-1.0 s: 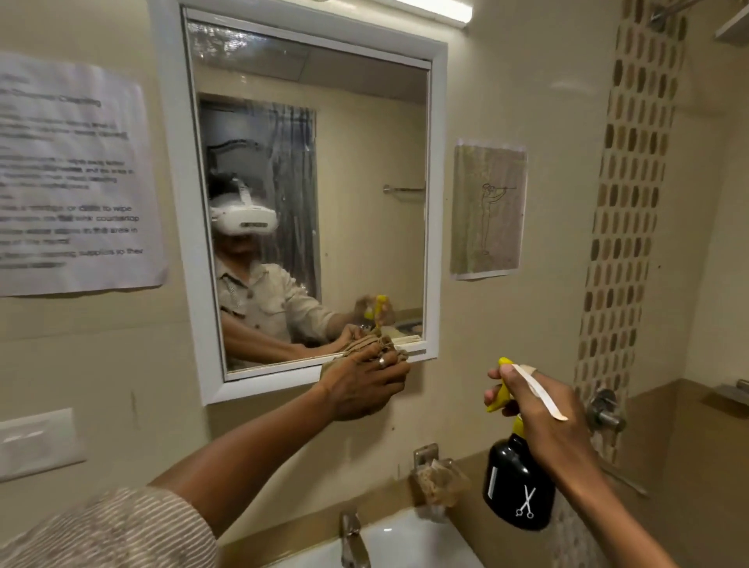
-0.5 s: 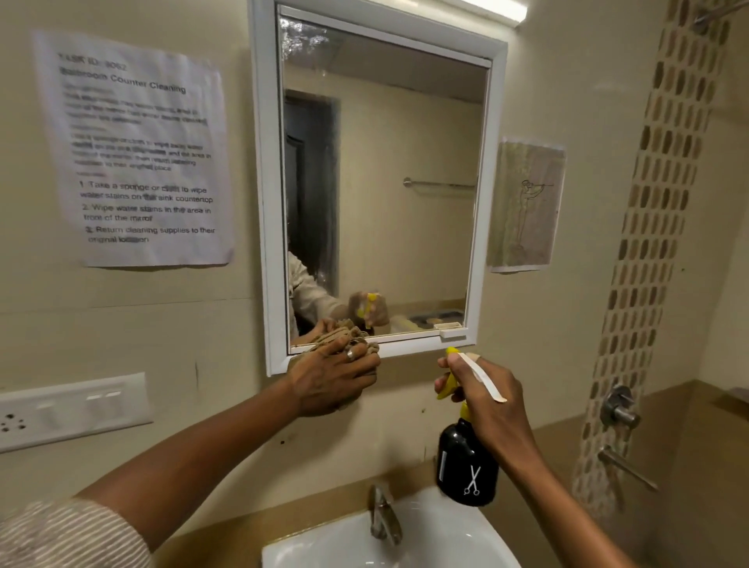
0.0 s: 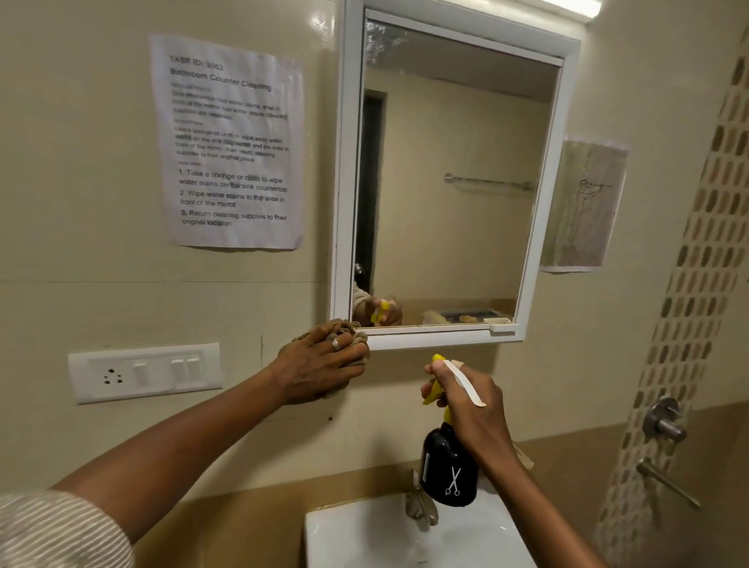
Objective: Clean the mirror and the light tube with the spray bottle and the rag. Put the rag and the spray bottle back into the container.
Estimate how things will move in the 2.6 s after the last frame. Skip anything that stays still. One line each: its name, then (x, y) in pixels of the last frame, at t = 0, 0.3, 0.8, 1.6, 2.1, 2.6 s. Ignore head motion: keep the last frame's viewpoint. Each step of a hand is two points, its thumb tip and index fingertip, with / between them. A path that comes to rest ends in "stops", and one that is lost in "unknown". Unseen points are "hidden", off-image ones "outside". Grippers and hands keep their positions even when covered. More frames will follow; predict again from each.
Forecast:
black spray bottle with yellow nozzle: (448, 454) (404, 446) (189, 503) outside outside outside
beige rag: (348, 336) (267, 355) outside outside outside outside
left hand: (343, 364)/(355, 359) (256, 375)/(280, 352) (48, 537)/(40, 542) outside outside outside
right hand: (441, 362)/(428, 390) (391, 349)/(380, 383) (178, 411)/(181, 433) outside outside outside

